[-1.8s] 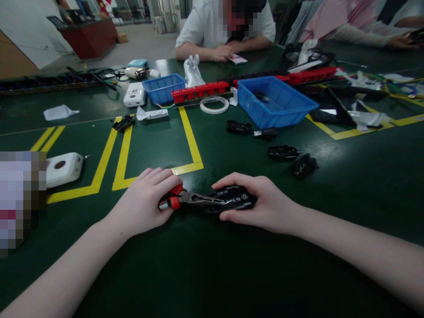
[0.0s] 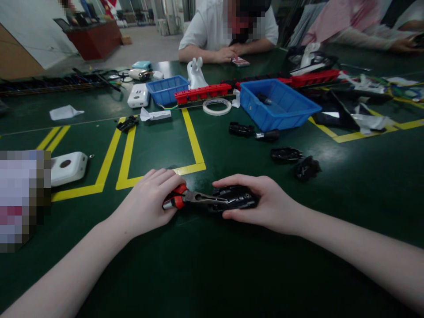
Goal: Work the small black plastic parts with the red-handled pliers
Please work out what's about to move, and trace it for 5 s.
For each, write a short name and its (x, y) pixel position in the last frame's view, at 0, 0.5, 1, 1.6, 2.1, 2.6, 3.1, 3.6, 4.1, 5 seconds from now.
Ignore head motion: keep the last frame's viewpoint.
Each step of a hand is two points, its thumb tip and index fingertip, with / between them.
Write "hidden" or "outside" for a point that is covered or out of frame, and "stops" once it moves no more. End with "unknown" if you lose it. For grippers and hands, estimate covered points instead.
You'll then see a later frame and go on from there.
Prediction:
right hand: (224, 217)/(212, 187) (225, 219)/(214, 189) (226, 218)/(214, 189) (226, 220)/(216, 188) (227, 223)/(214, 190) (227, 226)/(215, 189) (226, 226)/(215, 187) stops

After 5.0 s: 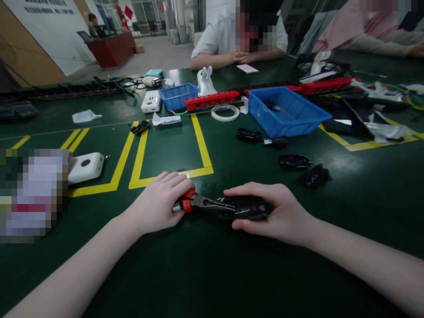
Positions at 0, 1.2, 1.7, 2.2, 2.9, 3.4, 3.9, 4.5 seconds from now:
red-handled needle-nose pliers: (193, 201) (193, 197) (191, 195) (182, 190) (189, 196) (186, 201) (214, 219) (240, 220)
small black plastic part: (244, 208) (243, 202) (247, 198) (242, 205) (238, 199) (235, 203) (235, 203) hidden
left hand: (182, 203)/(191, 196) (184, 203)/(189, 192) (184, 198)/(193, 181) (179, 194)/(186, 176) (184, 200)/(192, 184) (180, 205)/(184, 193) (223, 226)/(222, 210) (265, 246)/(227, 175)
right hand: (233, 227)/(224, 195) (232, 210)/(225, 188) (235, 213)/(223, 187) (232, 218)/(222, 197) (229, 203)/(224, 186) unknown

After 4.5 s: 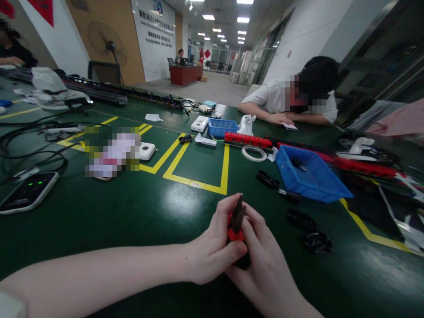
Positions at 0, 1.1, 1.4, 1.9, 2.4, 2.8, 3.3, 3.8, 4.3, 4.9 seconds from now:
red-handled needle-nose pliers: (236, 228) (296, 257) (266, 218) (230, 184) (232, 186) (229, 190) (231, 188) stops
small black plastic part: hidden (240, 202) (235, 200) (215, 191) (216, 189) (215, 201) (215, 202) (214, 201) (213, 199) (210, 195)
left hand: (246, 250)/(239, 194) (237, 208)/(249, 194) (229, 200)/(237, 201) (210, 195)/(214, 190) (211, 193)/(215, 183) (211, 201)/(218, 192) (213, 194)/(219, 181) (219, 217)/(220, 188) (215, 215)/(218, 189) (217, 208)/(217, 187)
right hand: (230, 248)/(230, 206) (281, 254)/(277, 243) (250, 219)/(255, 217) (226, 177)/(231, 184) (232, 178)/(232, 185) (227, 182)/(229, 187) (230, 178)/(232, 186) (229, 177)/(232, 186) (233, 173)/(233, 182) (227, 190)/(233, 182)

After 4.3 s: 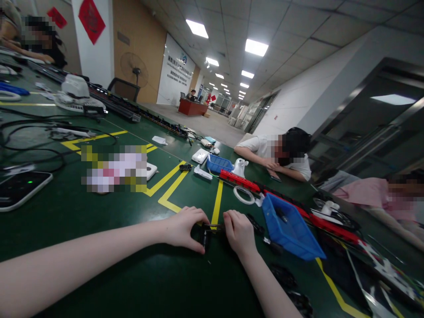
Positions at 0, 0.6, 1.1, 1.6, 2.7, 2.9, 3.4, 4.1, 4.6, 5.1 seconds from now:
small black plastic part: (203, 236) (201, 231) (201, 228) (201, 230) (203, 228) (204, 228) (204, 229) (202, 230) (200, 225) (199, 225)
left hand: (203, 255)/(209, 226) (207, 247)/(208, 224) (206, 244)/(211, 219) (205, 246)/(212, 223) (207, 244)/(214, 220) (208, 243)/(214, 221) (208, 244)/(216, 222) (207, 244)/(216, 223) (204, 235)/(213, 218) (197, 224)/(213, 221)
right hand: (225, 213)/(223, 221) (216, 227)/(222, 220) (225, 215)/(227, 222) (232, 213)/(230, 220) (219, 222)/(226, 223) (215, 229)/(226, 226) (223, 227)/(227, 227) (222, 227)/(226, 227) stops

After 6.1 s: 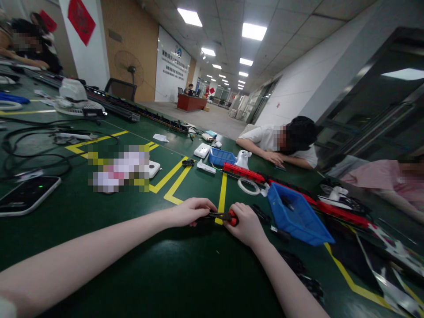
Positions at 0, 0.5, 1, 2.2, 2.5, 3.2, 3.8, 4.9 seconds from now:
left hand: (211, 210)/(217, 211) (215, 213)/(217, 214) (216, 213)/(217, 214) (215, 212)/(217, 215) (214, 211)/(217, 215) (214, 235)/(222, 208) (216, 227)/(222, 212) (215, 228)/(223, 212)

